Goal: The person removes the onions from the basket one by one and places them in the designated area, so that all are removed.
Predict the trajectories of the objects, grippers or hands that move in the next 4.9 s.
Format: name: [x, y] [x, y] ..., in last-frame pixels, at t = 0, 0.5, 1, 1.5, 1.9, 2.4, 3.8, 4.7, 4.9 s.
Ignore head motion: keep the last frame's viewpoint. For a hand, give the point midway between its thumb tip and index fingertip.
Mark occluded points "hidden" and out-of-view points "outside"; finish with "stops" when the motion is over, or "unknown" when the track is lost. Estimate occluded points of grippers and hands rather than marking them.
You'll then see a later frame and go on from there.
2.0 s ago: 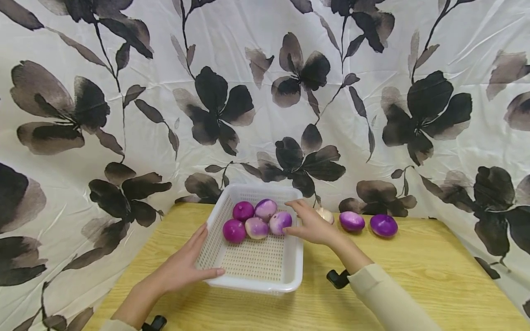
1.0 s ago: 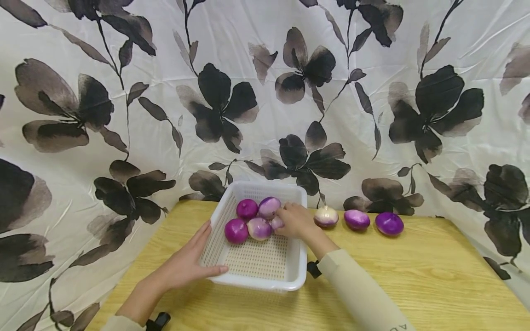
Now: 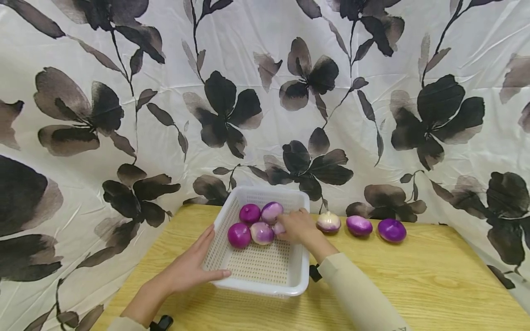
pale lilac and white onion: [281, 228] [286, 219] [299, 213] [320, 223] [331, 235] [331, 246] stops
right hand: [271, 229] [275, 215] [288, 212] [308, 221] [321, 231] [320, 241] [283, 221] [254, 227] [254, 229]

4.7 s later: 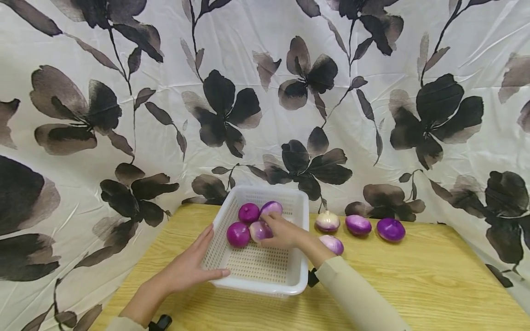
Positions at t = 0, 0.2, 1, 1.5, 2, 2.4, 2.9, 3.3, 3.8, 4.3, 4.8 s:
mauve and cream onion: [260, 232] [261, 232] [261, 239] [267, 234] [287, 227] [312, 233] [342, 241] [357, 244] [362, 247] stops
right hand: [253, 227] [253, 229] [248, 236] [256, 233] [277, 226] [301, 231] [331, 238] [346, 241] [351, 242] stops

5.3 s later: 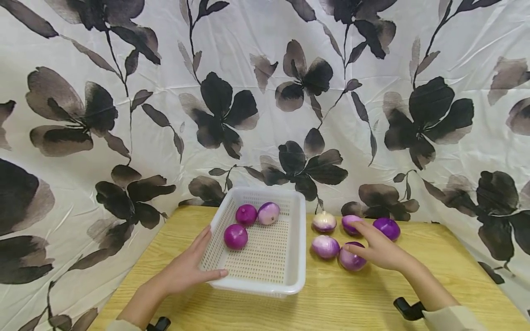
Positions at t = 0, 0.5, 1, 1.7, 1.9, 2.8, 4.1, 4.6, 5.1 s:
large magenta onion: [236, 237] [236, 237] [236, 237] [235, 235] [235, 235] [241, 231] [344, 231] [371, 235] [382, 239]
right hand: [337, 233] [296, 224] [257, 213] [232, 228] [229, 232] [231, 229] [330, 228] [356, 233] [368, 237]

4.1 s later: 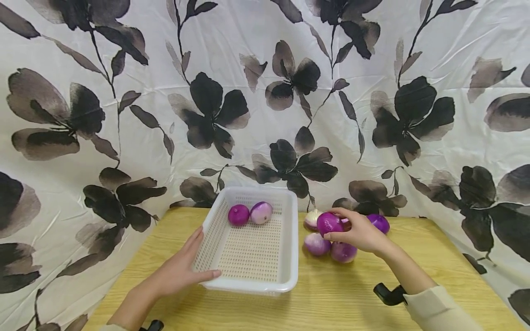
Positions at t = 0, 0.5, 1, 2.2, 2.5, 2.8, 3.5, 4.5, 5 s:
large magenta onion: [330, 225] [355, 229] [367, 233] [371, 239] stops
right hand: [317, 222] [342, 227] [355, 232] [362, 236] [363, 234] [354, 226] [291, 214] [257, 209] [253, 212]

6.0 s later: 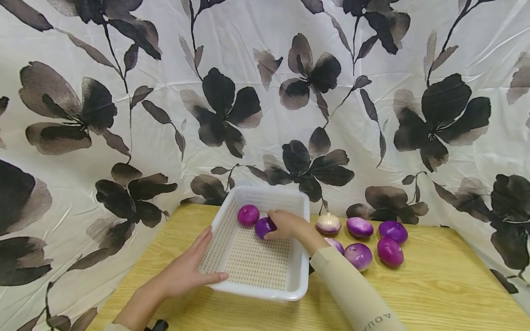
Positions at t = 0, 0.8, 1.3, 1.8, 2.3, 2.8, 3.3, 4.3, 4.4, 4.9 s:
deep violet onion with a pale side: [266, 228] [285, 219] [319, 236] [337, 268] [334, 282] stops
right hand: [259, 224] [277, 215] [312, 231] [326, 261] [325, 275] [323, 270] [314, 254] [255, 208] [250, 207] [239, 210]

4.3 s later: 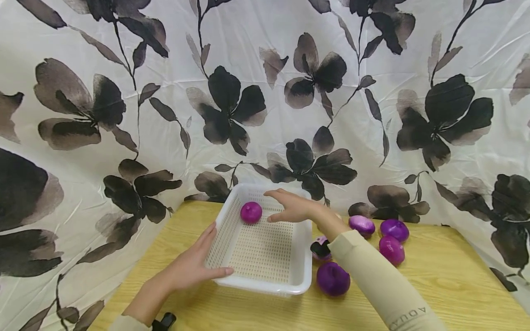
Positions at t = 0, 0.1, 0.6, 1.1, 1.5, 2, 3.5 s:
small magenta onion: [251, 212] [251, 212] [250, 213] [247, 220] [246, 224] [245, 213] [318, 230]
right hand: [259, 206] [254, 204] [243, 208] [239, 218] [237, 223] [235, 211] [307, 228]

